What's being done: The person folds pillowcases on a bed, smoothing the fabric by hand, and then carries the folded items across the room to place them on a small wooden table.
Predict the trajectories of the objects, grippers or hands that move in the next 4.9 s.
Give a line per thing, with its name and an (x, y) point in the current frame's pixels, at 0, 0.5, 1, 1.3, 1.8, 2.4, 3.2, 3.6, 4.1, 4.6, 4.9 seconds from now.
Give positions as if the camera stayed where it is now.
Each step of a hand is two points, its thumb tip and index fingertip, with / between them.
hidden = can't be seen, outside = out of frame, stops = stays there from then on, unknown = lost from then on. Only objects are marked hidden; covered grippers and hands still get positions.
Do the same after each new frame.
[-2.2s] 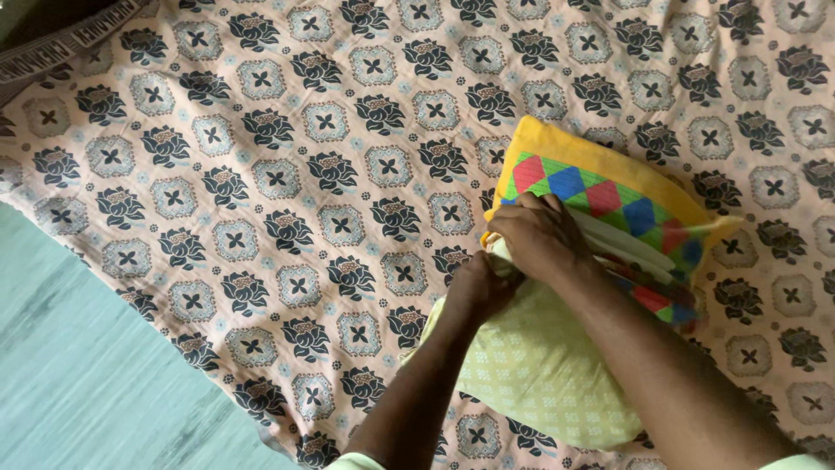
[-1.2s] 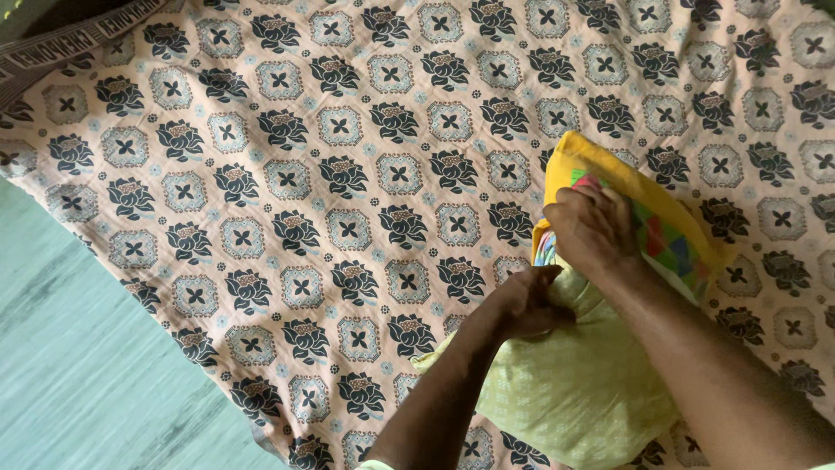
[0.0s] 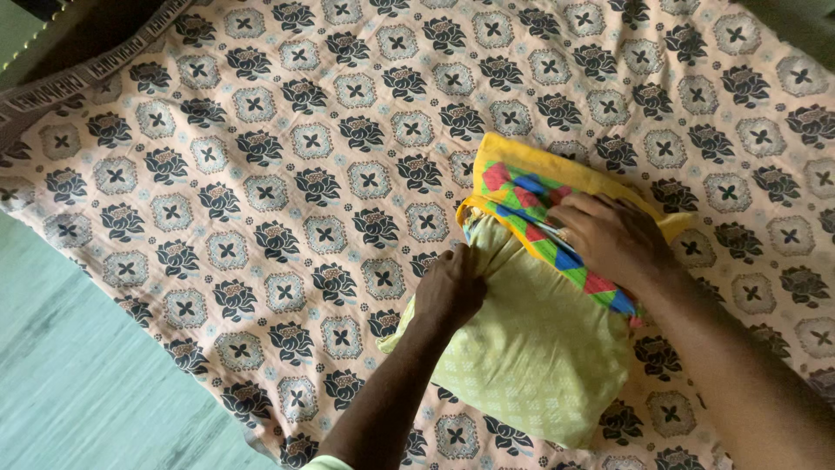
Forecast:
pale yellow patterned pillow: (528, 333) (544, 336) (503, 317) (501, 306) (504, 306) (474, 302) (470, 312) (519, 339) (516, 318) stops
yellow pillowcase with colorful diamonds: (568, 219) (581, 220) (596, 226) (603, 223) (585, 218) (558, 206) (568, 219) (578, 221) (561, 191) (556, 193) (563, 191)
left hand: (480, 281)/(471, 257) (539, 274)/(538, 234) (612, 313)/(633, 285) (643, 342)/(668, 319) (637, 321)/(638, 315) (609, 284)/(622, 274) (621, 307)/(630, 307) (580, 267)/(590, 258) (496, 215)/(495, 179) (471, 226)/(456, 204) (495, 237)/(463, 228)
right hand: (567, 234)/(552, 210) (637, 294)/(645, 275) (619, 344)/(613, 346) (590, 343)/(596, 324) (567, 344)/(567, 335) (515, 352)/(521, 343) (531, 373)/(535, 365) (607, 321)/(618, 319) (538, 238)/(547, 207) (479, 203)/(480, 184) (475, 207)/(473, 184)

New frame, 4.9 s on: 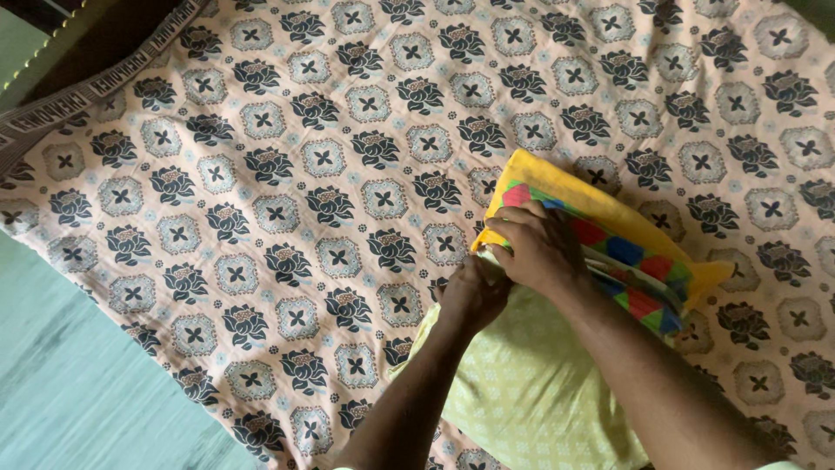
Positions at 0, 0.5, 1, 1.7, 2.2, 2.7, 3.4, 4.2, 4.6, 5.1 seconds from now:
pale yellow patterned pillow: (535, 366) (551, 365) (566, 363) (576, 364) (545, 354) (548, 358) (509, 329) (496, 327) (504, 326) (494, 298)
yellow pillowcase with colorful diamonds: (594, 238) (598, 225) (590, 213) (579, 213) (571, 226) (576, 236) (585, 227) (549, 221) (542, 215) (520, 198)
left hand: (515, 280)/(479, 266) (542, 298)/(526, 255) (572, 314)/(562, 277) (582, 364)/(594, 322) (531, 333)/(514, 307) (493, 282)/(505, 253) (650, 312)/(679, 292) (631, 293)/(633, 285) (637, 275)/(640, 266) (635, 227)/(645, 215)
right hand: (494, 250)/(492, 224) (525, 239)/(522, 227) (558, 212)/(565, 213) (606, 199)/(598, 196) (579, 239)/(570, 200) (644, 322)/(652, 318) (611, 335)/(626, 307) (565, 339)/(574, 353) (550, 345)/(556, 346) (497, 394)/(506, 393)

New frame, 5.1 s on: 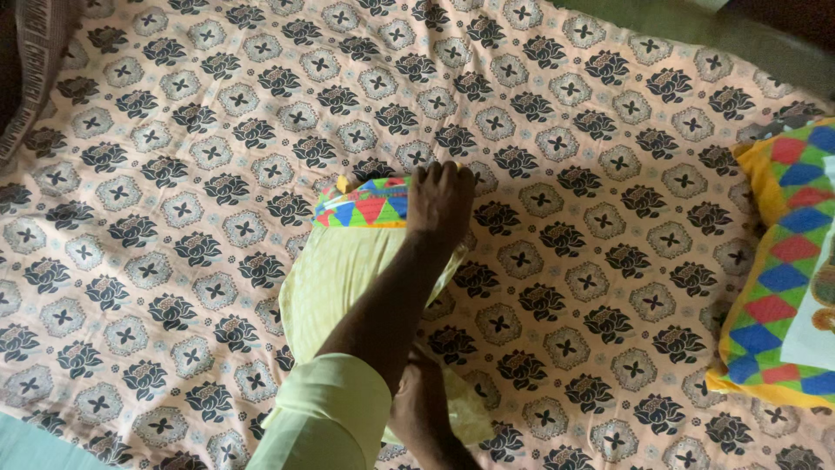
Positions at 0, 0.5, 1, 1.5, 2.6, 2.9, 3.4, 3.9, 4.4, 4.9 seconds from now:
pale yellow patterned pillow: (359, 294) (407, 317) (442, 325) (445, 320) (446, 317) (450, 320) (452, 324) (443, 323) (450, 307) (445, 441)
yellow pillowcase with colorful diamonds: (378, 204) (362, 204) (341, 214) (289, 191) (291, 220) stops
left hand: (458, 195)/(461, 183) (394, 179)/(385, 166) (290, 192)/(275, 173) (204, 161)/(174, 151) (403, 277)/(382, 263) (420, 282)/(374, 251) (422, 292)/(386, 272) (410, 295)/(389, 261) (380, 274)/(365, 242) outside/(207, 292)
right hand: (374, 374)/(382, 371) (426, 365)/(429, 352) (522, 361)/(521, 351) (529, 345)/(530, 339) (506, 317)/(520, 303) (503, 302)/(528, 297) (495, 328)/(515, 326) (494, 324)/(501, 309) (544, 273)/(525, 265) (709, 360)/(585, 288)

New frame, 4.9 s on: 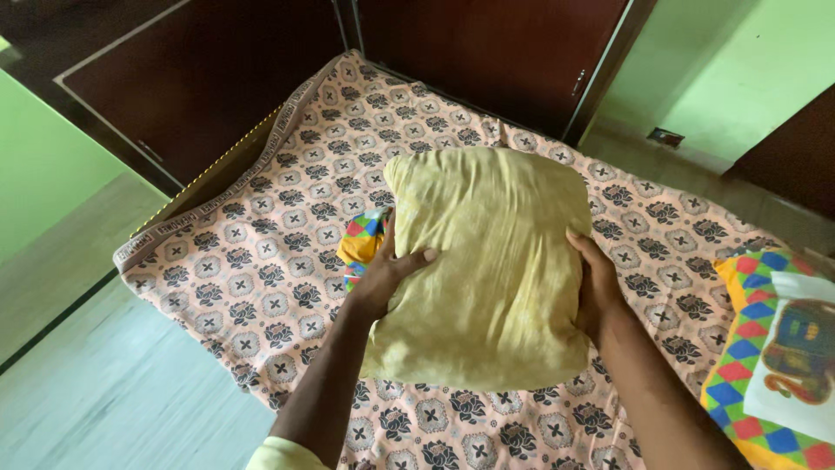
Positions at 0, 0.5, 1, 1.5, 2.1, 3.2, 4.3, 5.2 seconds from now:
pale yellow patterned pillow: (483, 272) (506, 339) (461, 377) (384, 428) outside outside outside outside
left hand: (431, 254)/(398, 209) (384, 330)/(377, 271) (336, 370)/(294, 301) outside/(178, 385) outside outside outside unknown
right hand: (571, 231)/(543, 231) (604, 278)/(582, 230) (573, 278)/(516, 229) (490, 300)/(427, 257) (303, 368)/(249, 326) outside outside outside

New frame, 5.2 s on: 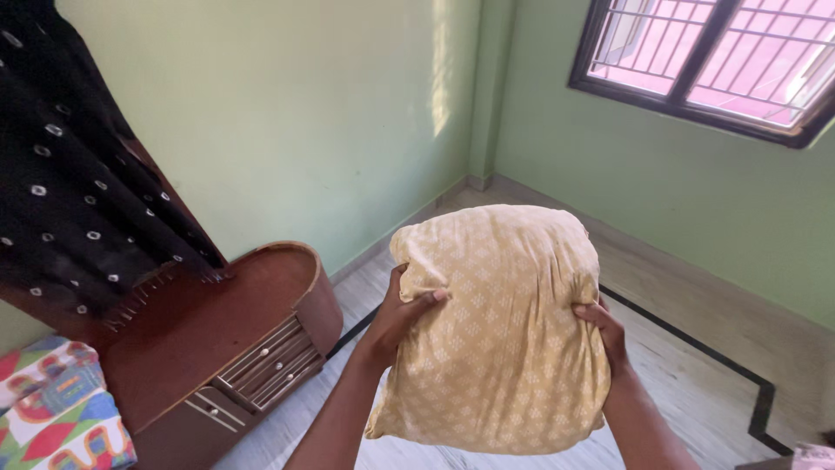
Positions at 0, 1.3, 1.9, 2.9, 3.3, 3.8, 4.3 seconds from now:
pale yellow patterned pillow: (493, 329) (306, 228) (281, 228) (242, 234) (247, 233) (260, 247) (261, 245)
left hand: (442, 294)/(412, 264) (278, 250)/(256, 243) (255, 264)/(229, 262) (227, 267)/(208, 265) (234, 269)/(216, 267) (238, 290)/(219, 286) (243, 274)/(235, 260)
right hand: (578, 310)/(564, 278) (352, 216)/(353, 211) (320, 221)/(322, 219) (288, 232)/(290, 231) (287, 232)/(289, 233) (291, 244)/(291, 242) (285, 249)/(275, 243)

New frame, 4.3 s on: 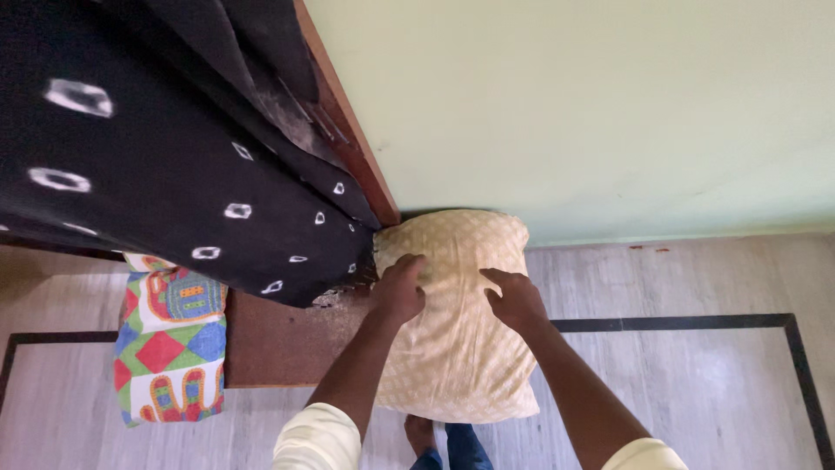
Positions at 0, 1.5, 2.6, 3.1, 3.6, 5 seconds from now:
pale yellow patterned pillow: (455, 316) (502, 329) (502, 329) (502, 329) (502, 329) hidden
left hand: (416, 290)/(422, 261) (429, 257)/(434, 244) (597, 328)/(623, 314) (647, 417)/(665, 414) outside outside
right hand: (487, 292)/(482, 270) (588, 303)/(588, 291) outside outside outside unknown

